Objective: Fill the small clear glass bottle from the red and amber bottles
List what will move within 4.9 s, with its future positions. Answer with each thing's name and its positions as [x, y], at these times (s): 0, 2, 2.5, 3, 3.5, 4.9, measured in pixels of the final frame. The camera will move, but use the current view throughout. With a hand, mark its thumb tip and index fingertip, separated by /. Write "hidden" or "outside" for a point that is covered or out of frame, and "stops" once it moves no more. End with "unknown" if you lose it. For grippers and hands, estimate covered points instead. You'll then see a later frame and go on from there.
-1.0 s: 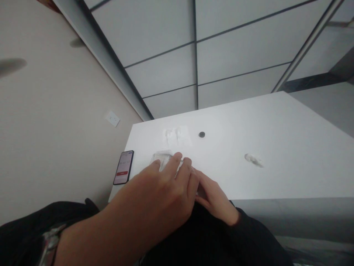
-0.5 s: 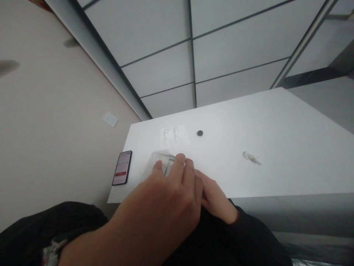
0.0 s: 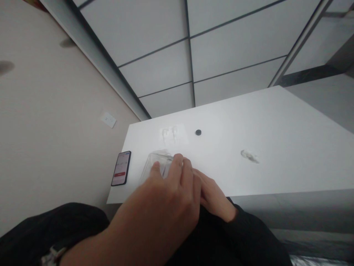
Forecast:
red-amber bottle: hidden hidden [182, 180] [191, 177] [208, 169] [199, 151]
small square clear glass bottle: [158, 167] [155, 163] [161, 179] [156, 150] [181, 151] [182, 158]
left hand: [188, 188]/[190, 174] [173, 184]/[183, 180] [163, 194]/[169, 173] [153, 164]/[149, 136] [181, 159]/[180, 137] [175, 167]/[171, 141]
right hand: [184, 193]/[183, 166] [184, 193]/[183, 167] [184, 194]/[183, 167] [191, 189]/[194, 167] [209, 178]/[214, 160] [199, 159]/[197, 141]

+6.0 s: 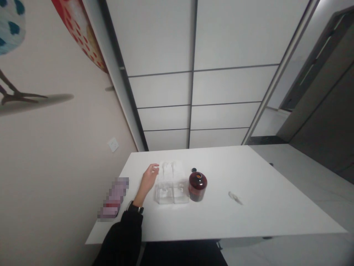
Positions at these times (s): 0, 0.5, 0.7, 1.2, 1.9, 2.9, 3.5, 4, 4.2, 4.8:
red-amber bottle: [197, 186] [197, 186] [197, 186] [197, 186] [200, 187] [212, 216] [201, 208] [197, 204] stops
small square clear glass bottle: [164, 194] [164, 194] [164, 194] [164, 194] [163, 217] [181, 219] stops
left hand: [159, 167]/[159, 167] [167, 169]/[165, 163] [167, 170]/[165, 163] [161, 162]/[160, 159] [167, 231]/[161, 205] [186, 237]/[178, 206] [186, 235]/[179, 206] [187, 234]/[179, 204] [187, 232]/[179, 204] [188, 235]/[179, 204]

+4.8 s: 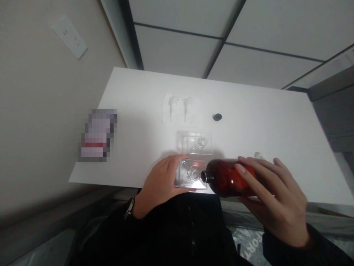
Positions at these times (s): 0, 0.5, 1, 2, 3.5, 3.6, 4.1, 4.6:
red-amber bottle: [235, 178] [234, 178] [238, 179] [241, 178] [244, 178] stops
right hand: [235, 179]/[241, 165] [238, 179]/[241, 165] [243, 178]/[246, 167] [249, 180]/[244, 169] [254, 179]/[249, 167] [254, 179]/[250, 169] [259, 181]/[249, 170] [259, 186]/[250, 172]

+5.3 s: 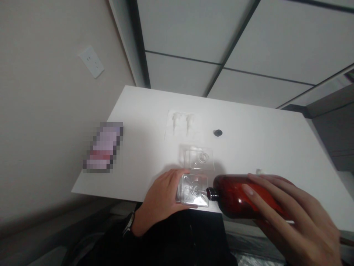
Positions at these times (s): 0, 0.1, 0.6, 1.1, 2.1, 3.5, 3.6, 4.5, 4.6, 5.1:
red-amber bottle: [249, 197] [250, 197] [253, 196] [255, 196] [260, 199] [253, 188] [255, 190] [256, 190] [255, 189] [251, 184]
small square clear glass bottle: [194, 190] [194, 190] [194, 190] [195, 189] [195, 190] [165, 181] [161, 177] [184, 159] [185, 160] [190, 177]
left hand: [197, 207]/[190, 173] [197, 207]/[191, 173] [198, 208]/[190, 173] [198, 208]/[191, 173] [197, 208]/[190, 172] [165, 192]/[162, 164] [162, 186]/[157, 157] [191, 168]/[197, 139] [193, 170]/[202, 141] [194, 187]/[200, 151]
right hand: [263, 199]/[251, 190] [263, 200]/[249, 191] [265, 201]/[251, 192] [269, 203]/[252, 193] [275, 209]/[254, 200] [238, 195]/[261, 176] [242, 197]/[262, 176] [245, 196]/[263, 176] [244, 196]/[261, 176] [243, 188]/[266, 172]

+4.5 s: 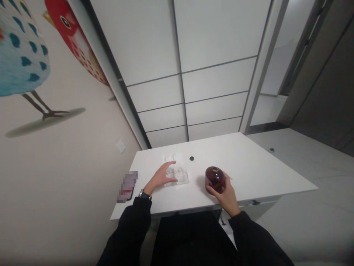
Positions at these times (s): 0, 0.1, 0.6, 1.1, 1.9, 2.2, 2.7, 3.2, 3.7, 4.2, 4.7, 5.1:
red-amber bottle: [215, 180] [215, 180] [204, 174] [199, 171] [198, 171] [198, 170] stops
small square clear glass bottle: [170, 174] [171, 175] [175, 182] stops
left hand: [177, 180]/[176, 163] [178, 181]/[178, 163] [181, 191]/[177, 168] [182, 192]/[176, 168] [183, 192]/[178, 169] [183, 192]/[177, 169] [183, 192]/[178, 169] [182, 193]/[177, 169] [181, 193]/[177, 169] [183, 192]/[178, 169] [183, 191]/[181, 175] [182, 191]/[180, 174]
right hand: [208, 185]/[217, 172] [207, 185]/[217, 172] [204, 180]/[203, 165] [202, 174]/[195, 165] [202, 173]/[194, 166] [202, 172]/[193, 165] [202, 171]/[192, 165] stops

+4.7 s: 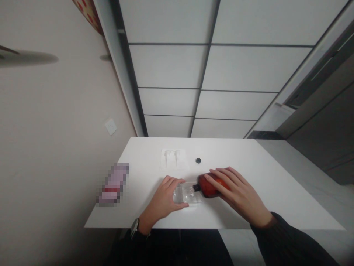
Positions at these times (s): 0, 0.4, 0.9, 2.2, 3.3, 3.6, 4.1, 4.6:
left hand: [186, 205]/[186, 184] [185, 205]/[186, 182] [183, 206]/[178, 183] [185, 206]/[172, 165] [186, 205]/[174, 164] [186, 205]/[176, 165] stops

